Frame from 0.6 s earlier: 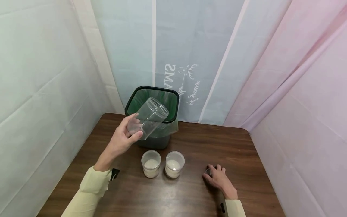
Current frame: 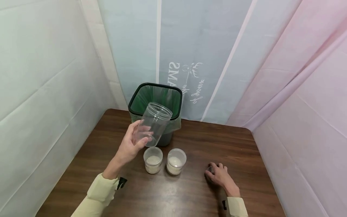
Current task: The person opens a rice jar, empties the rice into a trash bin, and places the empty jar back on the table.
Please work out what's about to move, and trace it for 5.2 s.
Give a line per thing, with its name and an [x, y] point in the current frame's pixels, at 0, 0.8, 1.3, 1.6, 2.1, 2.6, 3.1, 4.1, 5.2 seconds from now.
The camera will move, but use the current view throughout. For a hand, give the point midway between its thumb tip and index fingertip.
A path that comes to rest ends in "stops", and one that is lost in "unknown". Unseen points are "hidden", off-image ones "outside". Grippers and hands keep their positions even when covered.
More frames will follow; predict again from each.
empty clear plastic jar: [153, 124] [150, 151] [157, 165] [164, 177] [171, 184] [173, 187] [173, 191] stops
left hand: [146, 131] [152, 158] [161, 172] [166, 181] [171, 186] [173, 191] [171, 191] [165, 177] [168, 169]
right hand: [211, 169] [210, 169] [207, 164] [201, 160] [193, 154] [188, 153] [182, 153] [170, 159] [176, 154]

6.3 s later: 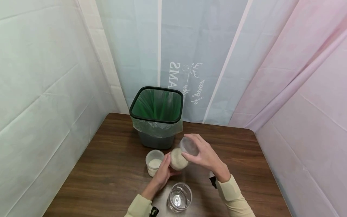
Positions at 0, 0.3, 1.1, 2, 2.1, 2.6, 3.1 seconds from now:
clear plastic rice jar: [183, 154] [181, 154] [176, 157] [171, 160] [171, 160] [173, 156] [176, 147]
clear round jar lid: [189, 146] [188, 146] [183, 150] [181, 156] [180, 156] [184, 153] [186, 144]
left hand: [174, 154] [172, 153] [166, 151] [161, 154] [160, 153] [164, 148] [166, 139]
right hand: [186, 146] [185, 146] [178, 150] [177, 161] [178, 158] [178, 151] [182, 142]

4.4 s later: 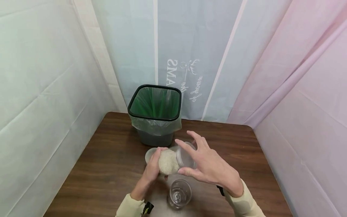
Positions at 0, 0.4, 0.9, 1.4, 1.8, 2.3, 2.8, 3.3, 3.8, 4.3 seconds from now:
clear plastic rice jar: [175, 160] [175, 161] [175, 159] [173, 158] [174, 160] [174, 162] [168, 154] [151, 134] [135, 116] [126, 105]
clear round jar lid: [187, 156] [186, 157] [185, 156] [187, 155] [186, 158] [187, 160] [196, 147] [199, 155] [202, 164] [205, 177]
left hand: [168, 150] [170, 152] [168, 150] [162, 152] [165, 150] [168, 152] [161, 145] [146, 127] [130, 109] [117, 98]
right hand: [180, 158] [178, 158] [179, 162] [182, 149] [180, 159] [182, 164] [195, 147] [200, 154] [202, 164] [201, 176]

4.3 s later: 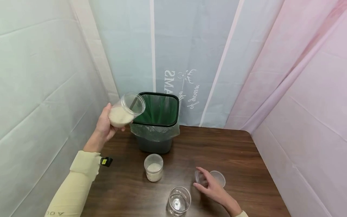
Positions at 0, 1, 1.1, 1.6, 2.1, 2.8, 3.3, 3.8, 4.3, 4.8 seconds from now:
clear plastic rice jar: [126, 111] [124, 108] [124, 108] [125, 108] [128, 108] [129, 109] [131, 109] [134, 110] [134, 112] [137, 117]
clear round jar lid: [201, 180] [200, 194] [200, 194] [202, 193] [203, 193] [205, 194] [206, 194] [206, 195] [204, 196] [212, 196]
left hand: [118, 104] [114, 100] [113, 100] [115, 100] [116, 100] [119, 98] [122, 97] [124, 96] [125, 98] [128, 103]
right hand: [198, 178] [197, 197] [197, 197] [199, 196] [199, 195] [200, 197] [199, 194] [200, 194] [198, 194] [205, 194]

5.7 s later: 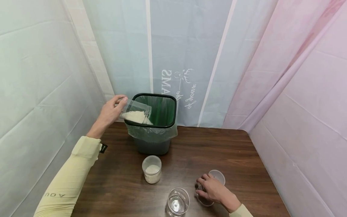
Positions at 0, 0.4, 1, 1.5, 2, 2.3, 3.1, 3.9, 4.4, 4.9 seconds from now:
left hand: [127, 98] [129, 97] [131, 95] [133, 96] [138, 98] [140, 100] [143, 105] [135, 106] [131, 106] [124, 114]
right hand: [199, 189] [200, 188] [200, 184] [197, 181] [195, 177] [194, 175] [194, 177] [193, 172] [190, 167] [185, 163]

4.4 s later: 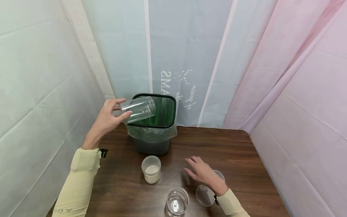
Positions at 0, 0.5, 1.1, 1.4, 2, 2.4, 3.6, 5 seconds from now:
clear plastic rice jar: [138, 110] [133, 112] [123, 118] [119, 124] [116, 131] [116, 138] [122, 158] [130, 161]
left hand: [129, 106] [123, 113] [116, 122] [112, 127] [114, 137] [113, 142] [122, 161] [128, 165]
right hand: [187, 166] [182, 162] [178, 160] [175, 160] [167, 160] [161, 159] [153, 163] [146, 170]

